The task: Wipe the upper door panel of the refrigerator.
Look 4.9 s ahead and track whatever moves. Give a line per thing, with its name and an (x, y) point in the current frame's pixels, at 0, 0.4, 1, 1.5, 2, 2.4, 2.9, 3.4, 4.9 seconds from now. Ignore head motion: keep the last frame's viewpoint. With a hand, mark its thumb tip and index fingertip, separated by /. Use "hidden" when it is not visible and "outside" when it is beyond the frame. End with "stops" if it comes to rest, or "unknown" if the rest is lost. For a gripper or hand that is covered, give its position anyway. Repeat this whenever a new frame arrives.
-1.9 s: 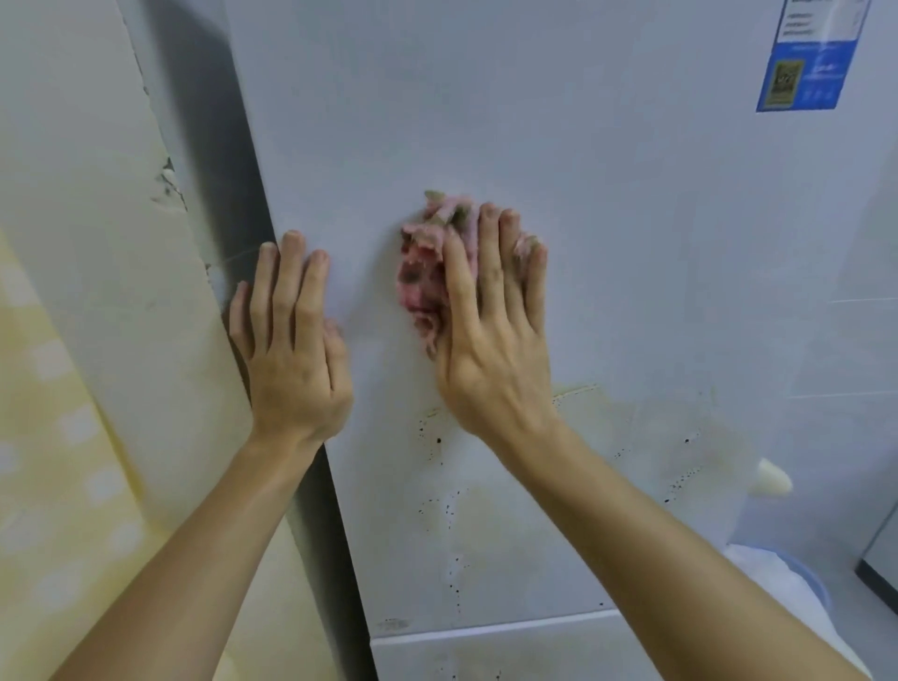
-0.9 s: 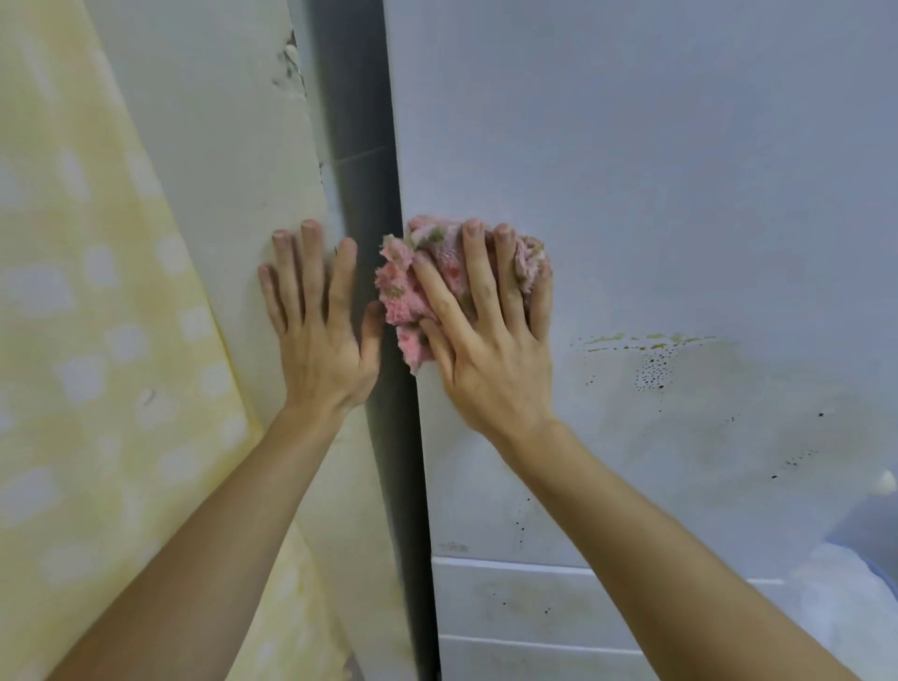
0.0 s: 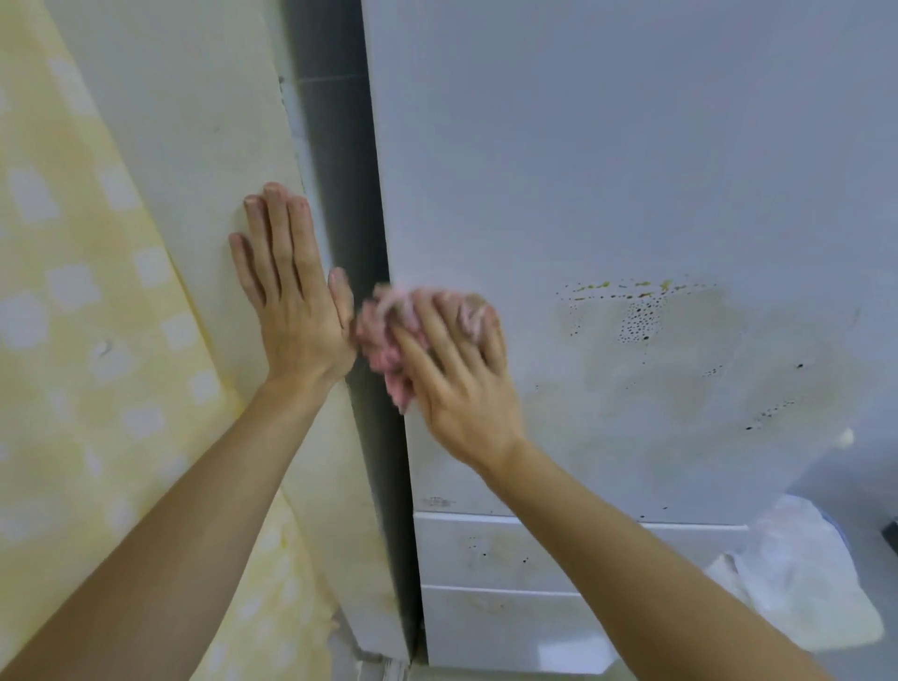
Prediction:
pink floral cleaning cloth: (414, 337) (460, 330) (504, 361) (533, 378) (627, 242) (581, 409) (697, 267) (729, 313) outside
left hand: (327, 260)/(279, 203) (350, 276)/(309, 211) (440, 293)/(419, 223) (475, 273)/(459, 205) (487, 277)/(479, 197) (508, 277)/(503, 199) (546, 279)/(557, 196) (592, 288)/(582, 204) (678, 322)/(671, 230)
right hand: (428, 356)/(409, 306) (493, 357)/(454, 301) (527, 379)/(503, 328) (531, 395)/(537, 348) (616, 265)/(643, 197) (585, 428)/(574, 384) (677, 291)/(709, 225) (699, 342)/(741, 274) (866, 292)/outside

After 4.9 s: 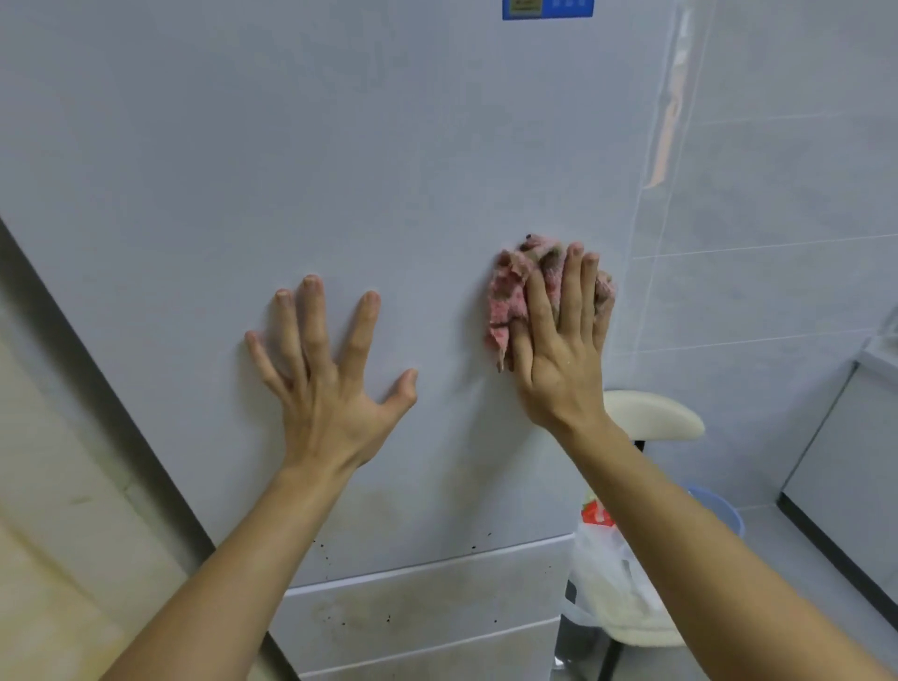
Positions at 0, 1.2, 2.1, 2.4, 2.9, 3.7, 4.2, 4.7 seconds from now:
pink floral cleaning cloth: (540, 295) (556, 410) (483, 371) (504, 192) (453, 402) (365, 384) (303, 427) (289, 406)
left hand: (403, 365)/(358, 292) (409, 367)/(373, 289) (391, 367)/(371, 292) (348, 350)/(334, 286) (342, 346)/(330, 283) (256, 343)/(234, 282) (204, 347)/(188, 289) (243, 366)/(324, 361)
right hand: (524, 320)/(540, 263) (539, 422)/(556, 377) (470, 388)/(474, 338) (478, 211)/(499, 153) (458, 414)/(442, 371) (365, 392)/(350, 346) (317, 444)/(288, 402) (288, 424)/(314, 333)

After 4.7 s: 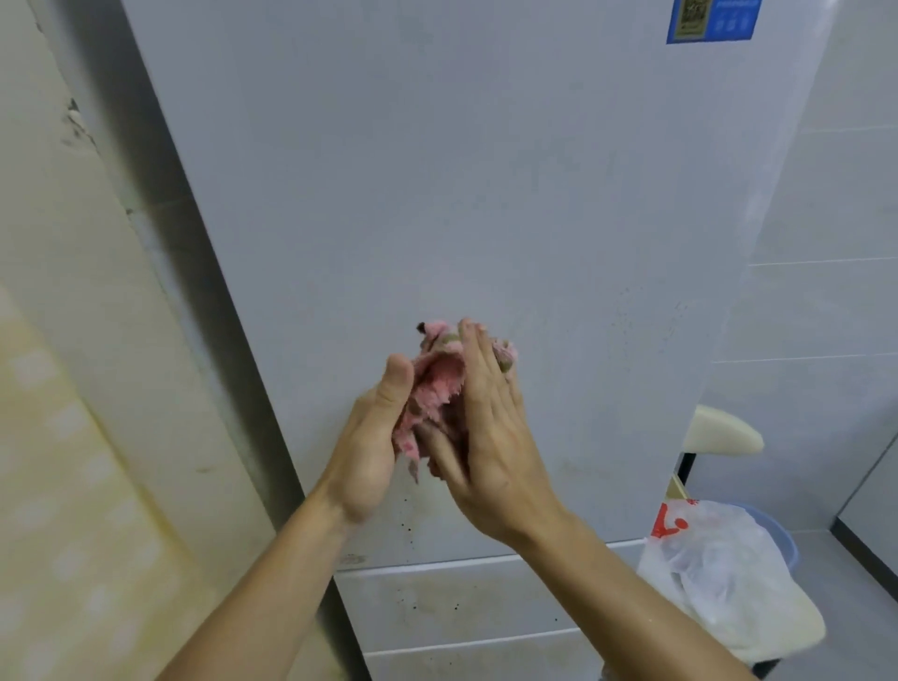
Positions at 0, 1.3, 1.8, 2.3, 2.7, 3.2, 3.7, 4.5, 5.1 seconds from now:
pink floral cleaning cloth: (446, 393) (528, 492) (550, 453) (542, 439) (510, 433) (483, 452) (489, 445) (489, 449) (393, 372)
left hand: (429, 354)/(473, 354) (402, 395)/(452, 433) (471, 421)/(505, 431) (506, 428)/(530, 439) (463, 421)/(484, 406) (430, 427)/(437, 395) (424, 404)/(454, 389) (362, 392)/(402, 399) (190, 352)/(189, 329)
right hand: (431, 410)/(472, 328) (499, 367)/(511, 381) (548, 380)/(537, 328) (547, 384)/(515, 332) (542, 392)/(535, 335) (552, 399)/(537, 371) (555, 382)/(535, 381) (500, 385)/(493, 377) (385, 365)/(372, 337)

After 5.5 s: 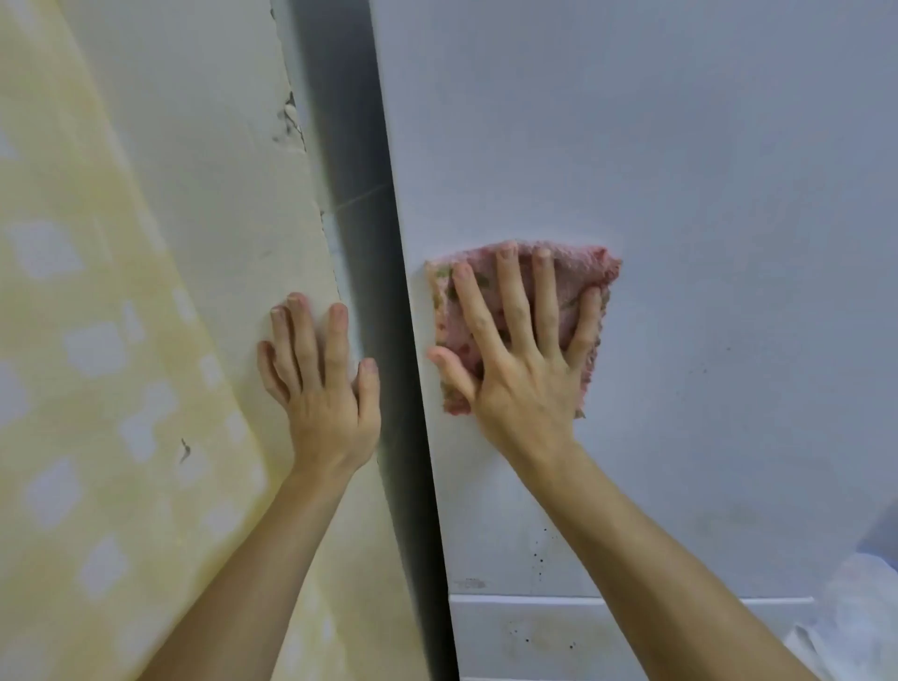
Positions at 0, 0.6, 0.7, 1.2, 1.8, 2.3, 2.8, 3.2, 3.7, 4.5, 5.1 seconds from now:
pink floral cleaning cloth: (519, 323) (519, 448) (545, 388) (629, 431) (723, 421) (847, 232) (823, 435) outside outside outside (876, 355)
left hand: (359, 354)/(327, 301) (415, 378)/(399, 321) (450, 376)/(430, 316) (531, 383)/(482, 311) (620, 362)/(586, 286) (642, 367)/(637, 288) (709, 374)/(666, 289) (772, 361)/(745, 274) (770, 363)/(742, 273) (767, 363)/(743, 272) (678, 350)/(648, 276)
right hand: (440, 332)/(474, 262) (478, 463)/(472, 418) (501, 393)/(509, 340) (590, 448)/(601, 402) (672, 422)/(694, 370) (788, 240)/(829, 163) (776, 443)/(799, 388) (893, 335)/outside outside outside (834, 344)/(879, 281)

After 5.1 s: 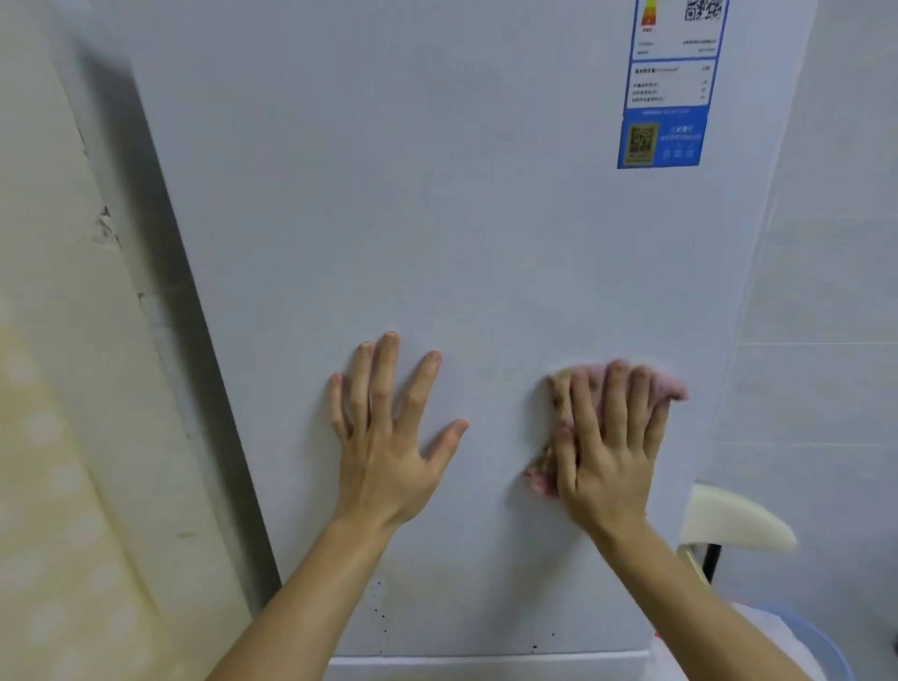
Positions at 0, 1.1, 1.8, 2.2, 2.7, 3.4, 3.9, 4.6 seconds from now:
pink floral cleaning cloth: (596, 418) (581, 413) (437, 482) (494, 349) (403, 489) (375, 460) (372, 464) (369, 482)
left hand: (454, 412)/(421, 351) (380, 417)/(348, 353) (324, 417)/(309, 354) (322, 416)/(307, 355) (303, 432)/(281, 369) (263, 439)/(249, 384) (283, 454)/(259, 403) (302, 515)/(291, 477)
right hand: (574, 409)/(592, 359) (563, 391)/(594, 345) (418, 478)/(400, 441) (485, 329)/(511, 286) (396, 499)/(358, 460) (362, 467)/(334, 423) (365, 471)/(348, 436) (352, 486)/(354, 450)

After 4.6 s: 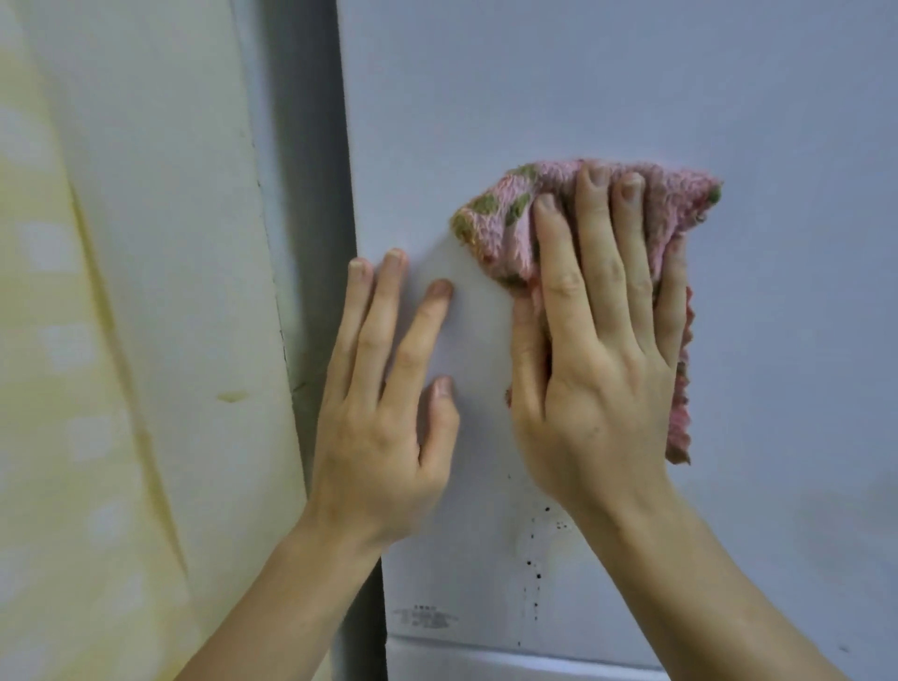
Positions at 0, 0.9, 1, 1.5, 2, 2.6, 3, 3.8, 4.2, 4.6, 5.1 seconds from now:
pink floral cleaning cloth: (589, 274) (537, 392) (506, 447) (446, 413) (432, 517) (466, 563) (534, 485) (611, 569) (674, 461) (644, 582) (697, 502)
left hand: (430, 365)/(425, 282) (419, 421)/(417, 338) (391, 433)/(398, 361) (325, 432)/(304, 357) (326, 461)/(309, 391) (382, 539)/(384, 465) (413, 524)/(388, 459) (463, 540)/(442, 469) (476, 543)/(458, 467) (505, 542)/(487, 473) (521, 544)/(502, 477)
right hand: (549, 286)/(569, 201) (475, 377)/(496, 319) (447, 443)/(471, 390) (404, 423)/(427, 338) (405, 506)/(406, 463) (427, 574)/(433, 523) (510, 498)/(537, 429) (588, 575)/(615, 525) (651, 466)/(682, 399) (615, 586)/(639, 533) (669, 507)/(718, 445)

